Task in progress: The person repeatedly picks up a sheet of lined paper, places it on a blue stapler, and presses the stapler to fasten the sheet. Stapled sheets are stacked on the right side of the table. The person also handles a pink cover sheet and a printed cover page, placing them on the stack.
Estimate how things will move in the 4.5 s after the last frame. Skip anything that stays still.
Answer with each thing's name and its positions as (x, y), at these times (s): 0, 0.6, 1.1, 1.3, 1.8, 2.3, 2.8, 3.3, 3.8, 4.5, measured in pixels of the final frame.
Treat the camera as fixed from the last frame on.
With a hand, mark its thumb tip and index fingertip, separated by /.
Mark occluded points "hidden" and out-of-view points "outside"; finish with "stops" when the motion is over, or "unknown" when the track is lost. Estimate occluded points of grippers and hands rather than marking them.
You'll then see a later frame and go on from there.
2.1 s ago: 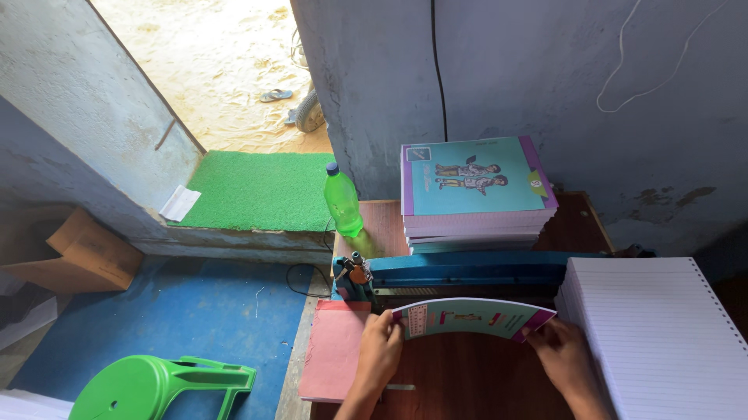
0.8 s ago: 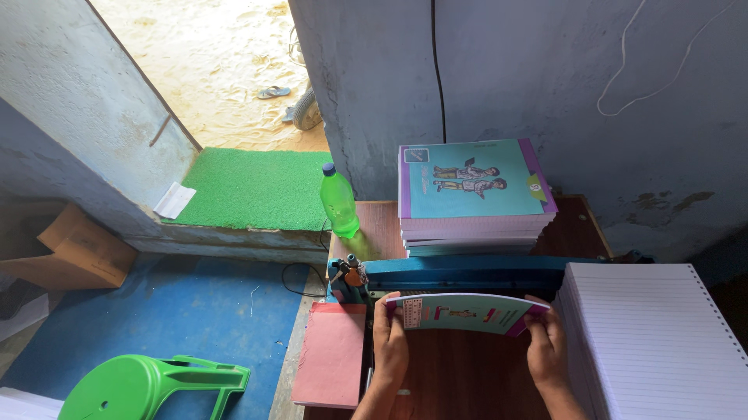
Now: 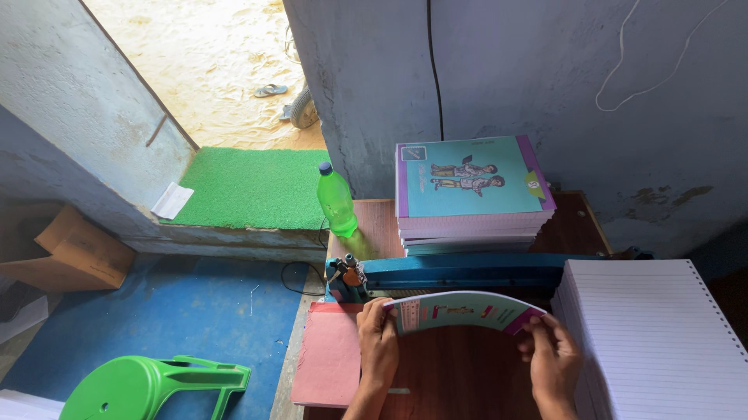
lined sheets with teal back cover: (465, 310) (461, 321) (455, 345) (452, 343) (443, 337) (440, 338) (443, 337) (450, 336) (448, 340) (445, 352)
left hand: (391, 312)/(396, 305) (385, 333)/(393, 319) (388, 369)/(399, 359) (386, 369)/(399, 358) (389, 392)/(389, 342) (433, 387)/(438, 387) (432, 379)/(439, 376) (438, 377)/(447, 380) (433, 382)/(446, 387) (431, 390)/(443, 394)
right hand: (535, 320)/(531, 314) (539, 332)/(530, 326) (527, 374)/(527, 367) (523, 368)/(522, 362) (510, 359)/(509, 351) (508, 357)/(505, 343) (505, 356)/(507, 343) (500, 378)/(512, 339) (498, 379)/(509, 340) (490, 390)/(504, 348)

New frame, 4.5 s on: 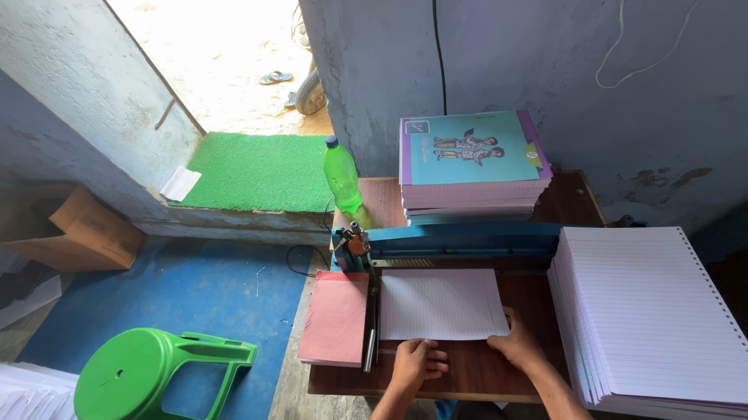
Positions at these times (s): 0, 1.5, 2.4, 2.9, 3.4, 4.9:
lined sheets with teal back cover: (442, 304) (442, 303) (447, 309) (447, 297) (479, 268) (654, 315)
left hand: (429, 336)/(440, 341) (426, 334)/(438, 341) (451, 366)/(455, 334) (442, 320)/(452, 305) (456, 258)/(460, 249) (622, 276)/(613, 278)
right hand: (483, 337)/(497, 302) (486, 333)/(497, 302) (511, 332)/(514, 319) (530, 297)/(511, 299) (524, 267)/(520, 259) (726, 305)/(734, 304)

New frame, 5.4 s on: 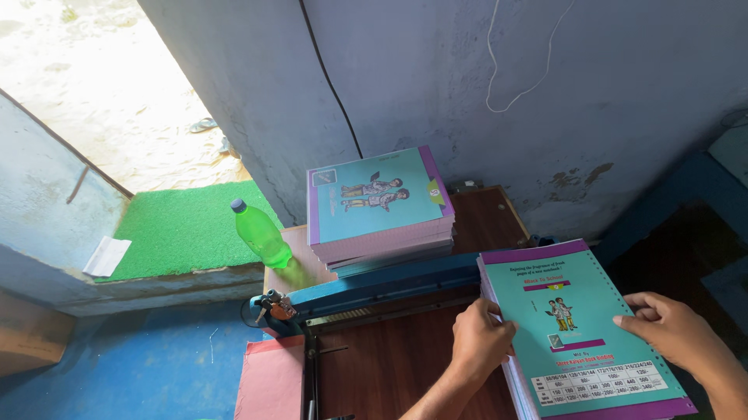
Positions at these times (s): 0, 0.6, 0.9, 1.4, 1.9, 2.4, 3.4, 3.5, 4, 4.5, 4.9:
lined sheets with teal back cover: (573, 330) (573, 327) (573, 328) (568, 327) (556, 310) stops
left hand: (511, 325)/(502, 318) (511, 326)/(489, 299) (513, 326)/(491, 299) (542, 315)/(512, 305) (535, 314)/(514, 302) (463, 268)/(446, 261) (307, 250)/(289, 223) (306, 249)/(290, 224) (315, 240)/(307, 220) (306, 243)/(302, 224) (303, 244)/(297, 225)
right hand: (618, 321)/(632, 312) (615, 319)/(630, 309) (615, 320)/(629, 310) (604, 305)/(619, 320) (604, 299)/(625, 310) (514, 225)/(516, 198) (427, 217)/(427, 192) (427, 218)/(428, 192) (396, 225)/(393, 210) (391, 219)/(390, 208) (390, 219)/(388, 211)

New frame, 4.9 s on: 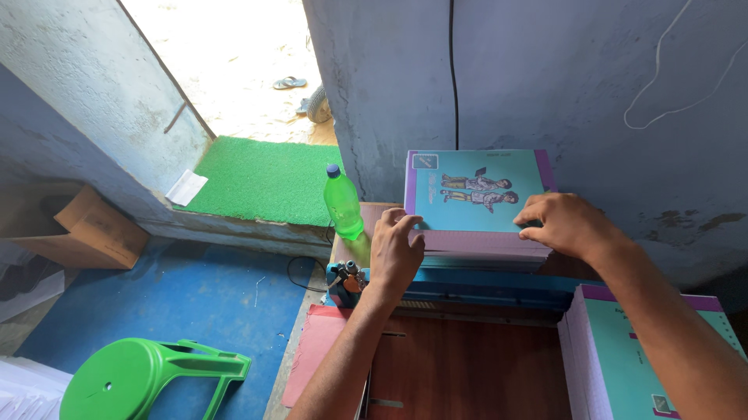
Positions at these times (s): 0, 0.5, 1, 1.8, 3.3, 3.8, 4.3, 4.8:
lined sheets with teal front cover: (480, 191) (479, 191) (479, 191) (480, 207) (474, 335) (458, 359) (463, 353) (462, 349)
left hand: (420, 239)/(419, 218) (417, 236)/(414, 216) (416, 235)/(413, 216) (419, 235)/(426, 223) (395, 342)/(390, 338) (396, 361)/(381, 327) (385, 353)/(384, 330) (382, 348)/(385, 331)
right hand: (521, 235)/(517, 225) (519, 233)/(518, 226) (518, 229)/(519, 226) (510, 250)/(516, 247) (532, 367)/(532, 355) (520, 378)/(526, 358) (532, 374)/(527, 350) (529, 369)/(520, 354)

